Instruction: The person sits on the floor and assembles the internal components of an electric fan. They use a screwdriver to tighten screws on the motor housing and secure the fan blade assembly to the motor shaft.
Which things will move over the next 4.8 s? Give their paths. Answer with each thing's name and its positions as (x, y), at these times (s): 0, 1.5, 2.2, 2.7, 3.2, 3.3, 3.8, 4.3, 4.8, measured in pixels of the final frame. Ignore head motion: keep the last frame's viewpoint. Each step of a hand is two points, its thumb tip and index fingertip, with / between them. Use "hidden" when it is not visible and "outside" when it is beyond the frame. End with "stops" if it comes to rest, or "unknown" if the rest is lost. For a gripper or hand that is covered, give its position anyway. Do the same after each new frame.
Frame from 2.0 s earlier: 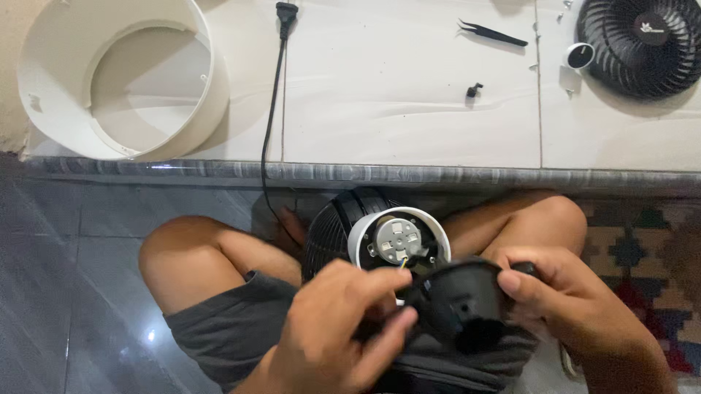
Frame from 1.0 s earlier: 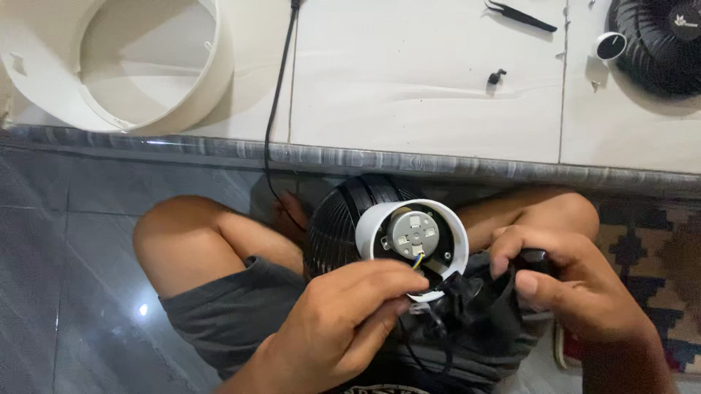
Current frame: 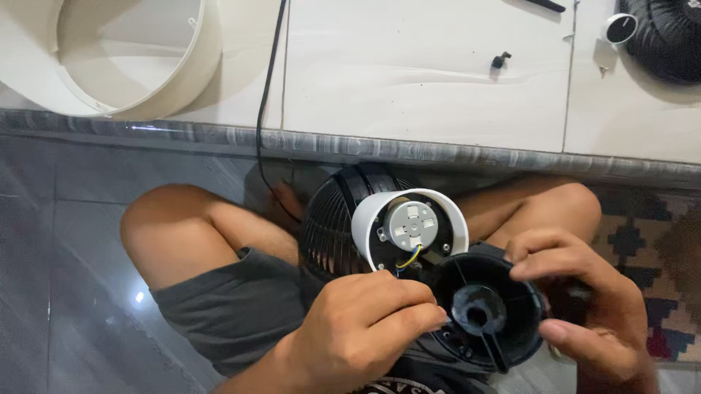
black round plastic cover: (485, 310) (435, 305) (475, 349) (471, 331) (462, 323) (462, 322) (464, 329) stops
black-handled screwdriver: (570, 298) hidden (525, 338) (531, 323) (523, 328) (528, 332) (545, 327) stops
left hand: (424, 326)/(435, 314) (363, 297)/(364, 286) outside/(425, 314) outside (429, 364)/(441, 309) (430, 362)/(446, 303) (420, 353)/(432, 327) stops
right hand: (545, 329)/(523, 273) (435, 304)/(434, 278) (489, 352)/(491, 324) (484, 344)/(479, 304) (481, 345)/(468, 303) (483, 347)/(467, 299) (480, 350)/(479, 298) (489, 353)/(474, 309) (504, 350)/(485, 303)

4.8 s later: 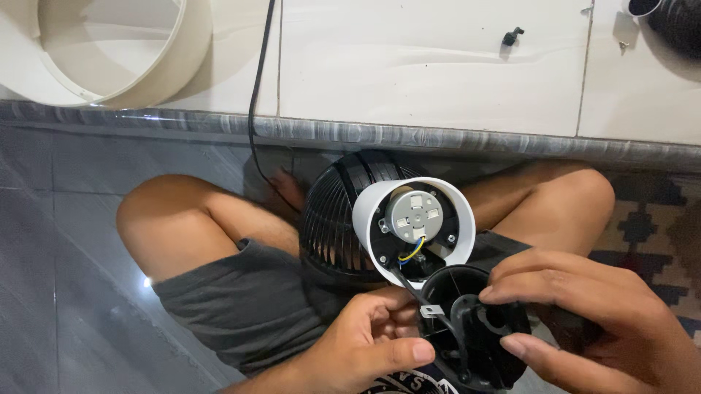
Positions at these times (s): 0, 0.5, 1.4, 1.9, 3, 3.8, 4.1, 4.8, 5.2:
black round plastic cover: (473, 325) (474, 326) (481, 328) (472, 323) (464, 317) (462, 312) (459, 309) (451, 291) (451, 295)
black-handled screwdriver: (561, 326) (560, 330) (568, 333) (548, 302) (524, 290) (520, 288) (512, 284) (490, 268) (475, 265)
left hand: (429, 352)/(442, 319) (430, 351)/(440, 319) (440, 356)/(447, 323) (424, 348)/(439, 310) (416, 249)/(411, 182) (412, 253)/(407, 183) (409, 253)/(410, 183) (383, 217)/(374, 169) (374, 230)/(368, 186)
right hand: (514, 349)/(495, 300) (499, 351)/(481, 308) (512, 356)/(492, 304) (504, 317)/(483, 272) (492, 304)/(474, 281) (489, 300)/(472, 278) (484, 296)/(469, 275) (466, 276)/(452, 266) (454, 270)/(452, 266)

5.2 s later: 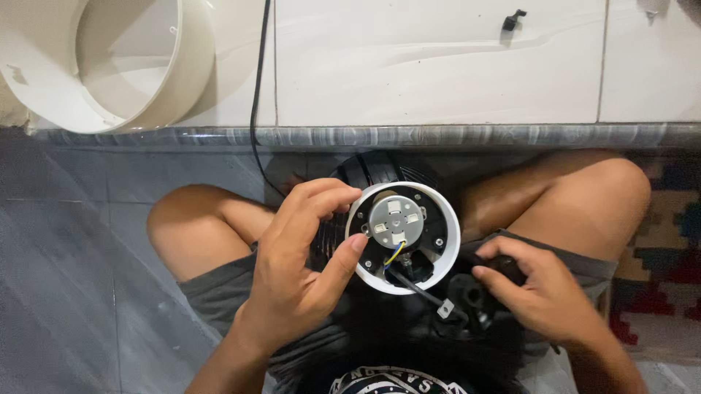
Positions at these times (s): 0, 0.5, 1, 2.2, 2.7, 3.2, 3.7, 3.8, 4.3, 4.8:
black-handled screwdriver: (506, 269) (500, 259) (517, 277) (622, 276) (531, 276) (520, 270) (507, 256) (497, 254) (487, 247) (470, 249)
left hand: (362, 237)/(353, 194) (380, 270)/(368, 218) (390, 279)/(379, 251) (386, 253)/(390, 207) (392, 260)/(395, 195) (393, 256)/(397, 195) (396, 261)/(399, 199) (395, 259)/(398, 198) stops
right hand: (481, 274)/(481, 269) (471, 256)/(480, 244) (484, 275)/(478, 261) outside (518, 301)/(556, 257) (516, 292)/(520, 244) (525, 304)/(545, 270) (536, 315)/(538, 274) (547, 307)/(536, 279) (518, 319)/(516, 282)

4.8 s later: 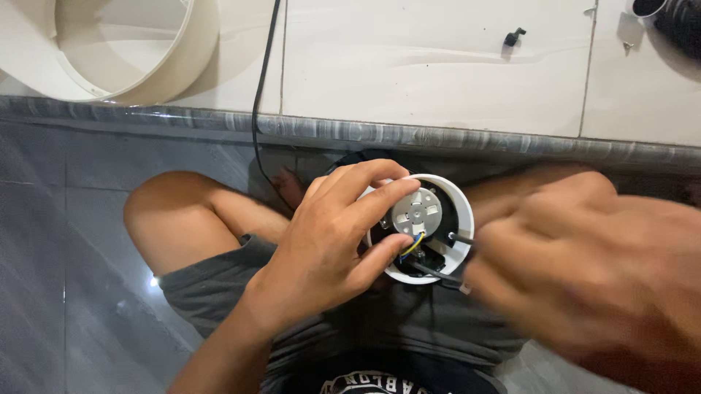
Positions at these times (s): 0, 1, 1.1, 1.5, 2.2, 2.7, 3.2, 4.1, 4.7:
fan body with white motor housing and black grille: (412, 222) (386, 221) (387, 221) (386, 226) (396, 229) (396, 229) (396, 229) (402, 222) (402, 222)
black-handled screwdriver: (467, 241) (473, 240) (482, 245) (466, 237) (614, 161) (642, 173) (501, 207) (459, 194) (452, 192)
small silver screw: (451, 235) hidden hidden hidden hidden hidden (442, 67) stops
left hand: (406, 243)/(412, 184) (450, 253)/(440, 239) (444, 251)/(440, 239) (446, 251)/(447, 239) (440, 107)/(433, 109) (428, 68)/(422, 78) (407, 113)/(410, 90) (427, 255)/(421, 187) (426, 243)/(417, 181)
right hand: (512, 302)/(508, 269) (500, 296)/(501, 240) (510, 298)/(503, 247) (565, 316)/(510, 260) (618, 181)/(629, 147) (624, 192)/(669, 151) (520, 244)/(520, 201) (499, 242)/(504, 214) (490, 226)/(506, 202)

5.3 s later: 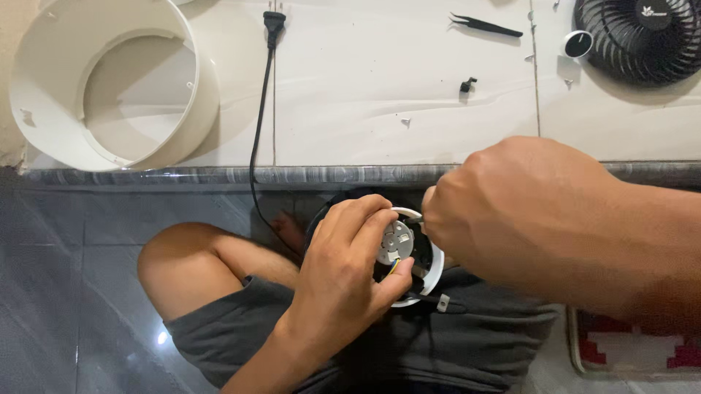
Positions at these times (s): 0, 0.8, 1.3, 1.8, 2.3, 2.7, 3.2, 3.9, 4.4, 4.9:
left hand: (408, 261)/(396, 214) (406, 263)/(389, 211) (402, 265)/(384, 211) (400, 260)/(381, 209) (401, 261)/(382, 210) (401, 260)/(382, 210) (404, 262)/(385, 210) (404, 263)/(385, 213) (405, 263)/(386, 213) (422, 255)/(406, 213)
right hand: (495, 244)/(502, 226) (469, 250)/(472, 228) (495, 238)/(517, 221) (483, 245)/(533, 219) (462, 242)/(455, 211) (472, 233)/(501, 209) (474, 232)/(489, 205) (477, 241)/(465, 217) (487, 247)/(513, 203) (480, 237)/(492, 210)

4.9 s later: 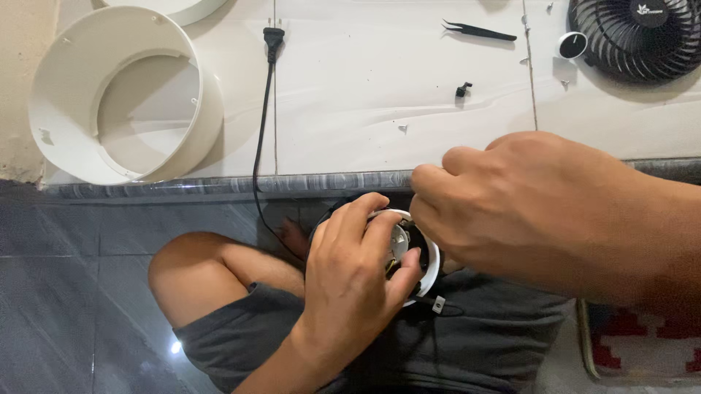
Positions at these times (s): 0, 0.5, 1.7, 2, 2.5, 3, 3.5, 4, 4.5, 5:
fan body with white motor housing and black grille: (386, 252) (376, 255) (384, 262) (384, 262) (384, 262) (370, 254) (369, 256) (368, 254) (366, 256) (375, 258)
black-handled screwdriver: (410, 222) (448, 207) (520, 166) (511, 179) (456, 244) (381, 230) (381, 220) (379, 225) (376, 231) (374, 236)
small silver screw: (402, 223) hidden hidden hidden (392, 134) stops
left hand: (414, 254)/(397, 212) (402, 230)/(398, 234) (400, 123)/(397, 127) (400, 124)/(394, 128) (366, 255)/(366, 213) (381, 269)/(362, 223) (379, 269)/(362, 226) (381, 271)/(366, 222) (370, 256)/(366, 219) (379, 252)/(382, 224)
right hand: (471, 235)/(481, 209) (509, 215)/(485, 178) (515, 182)/(519, 161) (506, 195)/(509, 174) (474, 266)/(460, 230) (416, 264)/(424, 239) (432, 257)/(408, 234) (415, 260)/(432, 226) (445, 271)/(468, 250) (421, 269)/(448, 227)

